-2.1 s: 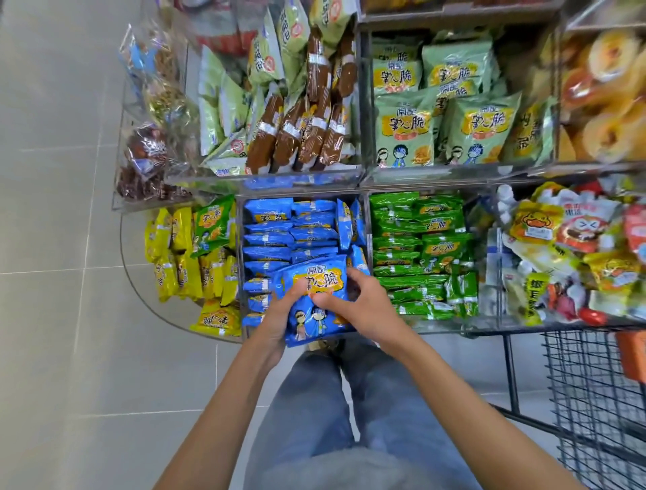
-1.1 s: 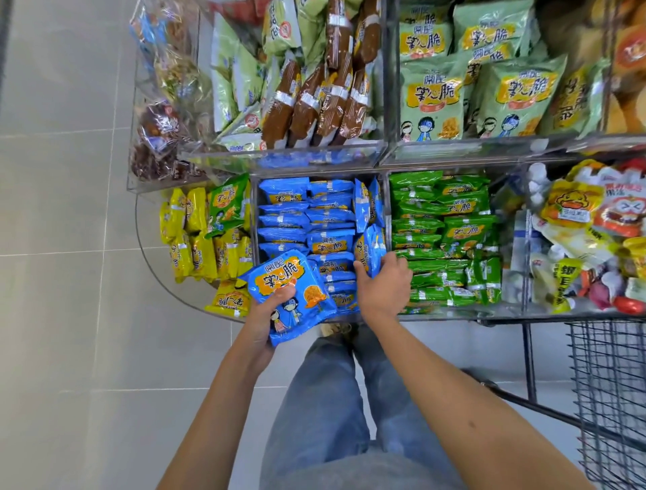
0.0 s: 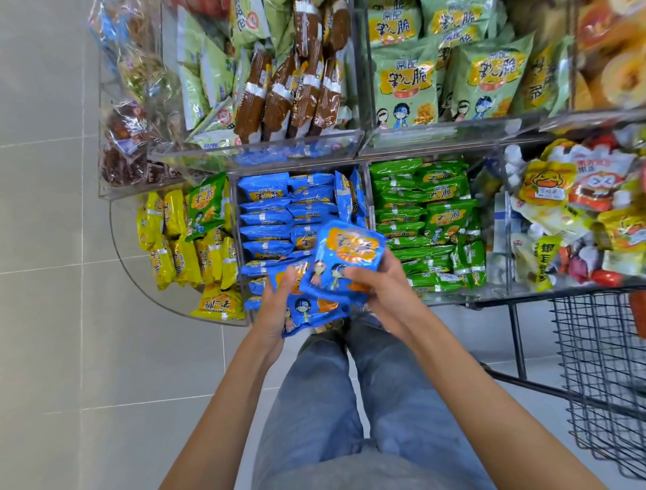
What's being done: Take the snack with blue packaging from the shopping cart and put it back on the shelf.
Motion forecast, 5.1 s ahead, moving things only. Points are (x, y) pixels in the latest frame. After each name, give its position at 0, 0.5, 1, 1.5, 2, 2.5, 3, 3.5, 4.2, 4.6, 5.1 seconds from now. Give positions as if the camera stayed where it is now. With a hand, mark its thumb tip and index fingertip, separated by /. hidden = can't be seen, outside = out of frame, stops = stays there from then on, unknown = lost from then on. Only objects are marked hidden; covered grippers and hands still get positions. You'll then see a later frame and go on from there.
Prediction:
blue snack packet: (343, 263) (377, 277) (365, 275) (367, 281) (359, 269) stops
blue snack packet: (300, 300) (296, 296) (303, 297) (300, 295) (322, 308) (337, 312) (373, 293) (360, 283) (357, 278) (357, 280) (359, 285)
blue snack packet: hidden hidden hidden hidden hidden (306, 292) (309, 301) (288, 250) (263, 192) (269, 202) (269, 202)
left hand: (302, 265)/(302, 268) (298, 275)/(286, 273) (304, 275)/(290, 277) (303, 274)/(289, 276) (318, 277)/(308, 268) (313, 280)/(313, 283) (307, 271)/(301, 275) (280, 237)/(282, 239) (259, 193)/(232, 175) (327, 292)/(321, 266) (317, 304)/(320, 285)
right hand: (339, 274)/(349, 245) (377, 279)/(394, 286) (360, 301)/(369, 294) (358, 307)/(369, 293) (317, 304)/(341, 266) (331, 315)/(351, 292) (363, 299)/(390, 299) (350, 291)/(376, 257) (344, 287)/(377, 255) (349, 292)/(372, 253) (354, 295)/(374, 261)

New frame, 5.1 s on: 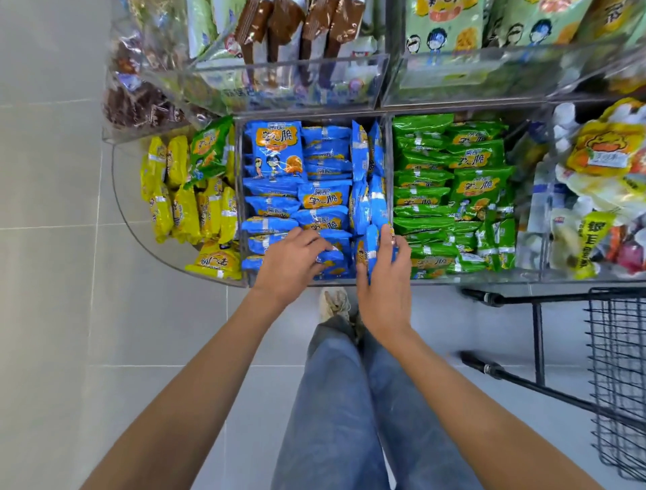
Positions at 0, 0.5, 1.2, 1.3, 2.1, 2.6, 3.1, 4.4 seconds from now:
blue snack packet: (368, 251) (362, 257) (356, 260) stops
blue snack packet: (276, 150) (276, 150) (276, 150) (276, 150) (259, 115) (261, 127) (255, 117) (245, 125)
left hand: (321, 269)/(326, 249) (341, 259)/(338, 240) (278, 179)/(273, 173) (254, 153)/(244, 149) (254, 221)/(257, 196) (252, 221)/(259, 203) (263, 220)/(259, 184) (250, 304)/(255, 292)
right hand: (362, 261)/(388, 225) (346, 271)/(383, 222) (330, 201)/(336, 185) (306, 160)/(314, 160) (277, 135)/(289, 121) (278, 139)/(308, 119) (269, 125)/(289, 118) (358, 364)/(370, 348)

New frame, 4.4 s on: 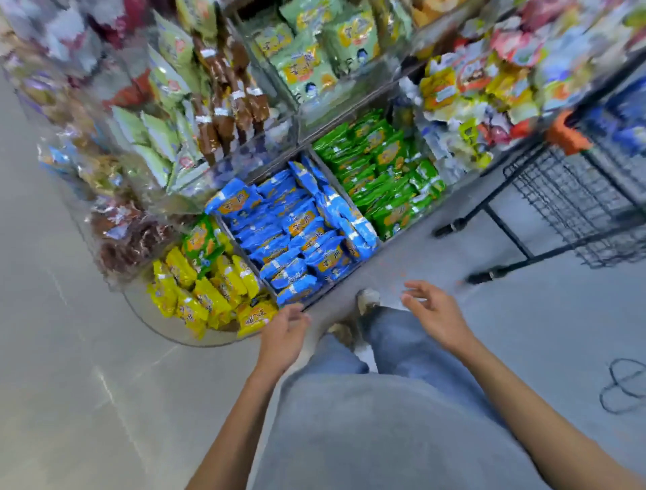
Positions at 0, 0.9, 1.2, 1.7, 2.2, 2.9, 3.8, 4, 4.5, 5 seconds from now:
blue snack packet: hidden (639, 148) (639, 148) (639, 148) (643, 148) (619, 135) hidden hidden hidden hidden
blue snack packet: hidden (603, 132) (603, 132) (603, 132) (603, 132) (603, 132) (595, 156) (589, 155) (578, 158) hidden
blue snack packet: hidden (629, 116) (629, 116) (629, 116) (629, 116) (629, 116) (629, 116) (624, 119) (645, 134) (609, 140)
left hand: (307, 313)/(304, 306) (576, 150)/(582, 142) outside outside outside (622, 134)/(617, 132) (620, 137)/(602, 139) (614, 137)/(588, 137) (600, 142)/(585, 145) (620, 140)/(599, 140)
right hand: (402, 299)/(402, 287) outside outside outside (635, 143)/(637, 161) outside/(633, 130) (636, 138)/(622, 147) (632, 110)/(625, 131) (645, 132)/(643, 131) (644, 129)/(618, 136)

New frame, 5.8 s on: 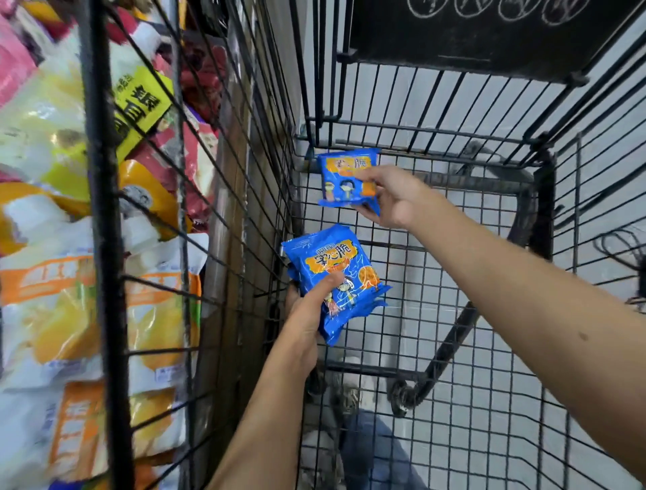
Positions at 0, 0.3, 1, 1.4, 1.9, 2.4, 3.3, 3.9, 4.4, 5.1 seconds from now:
blue snack packet: (334, 277) (367, 430) hidden hidden hidden hidden hidden hidden hidden hidden
blue snack packet: (349, 179) (482, 264) hidden hidden hidden outside hidden hidden hidden hidden
left hand: (347, 277)/(326, 268) (365, 379)/(338, 325) unknown
right hand: (351, 179)/(353, 178) (482, 266)/(491, 235) unknown

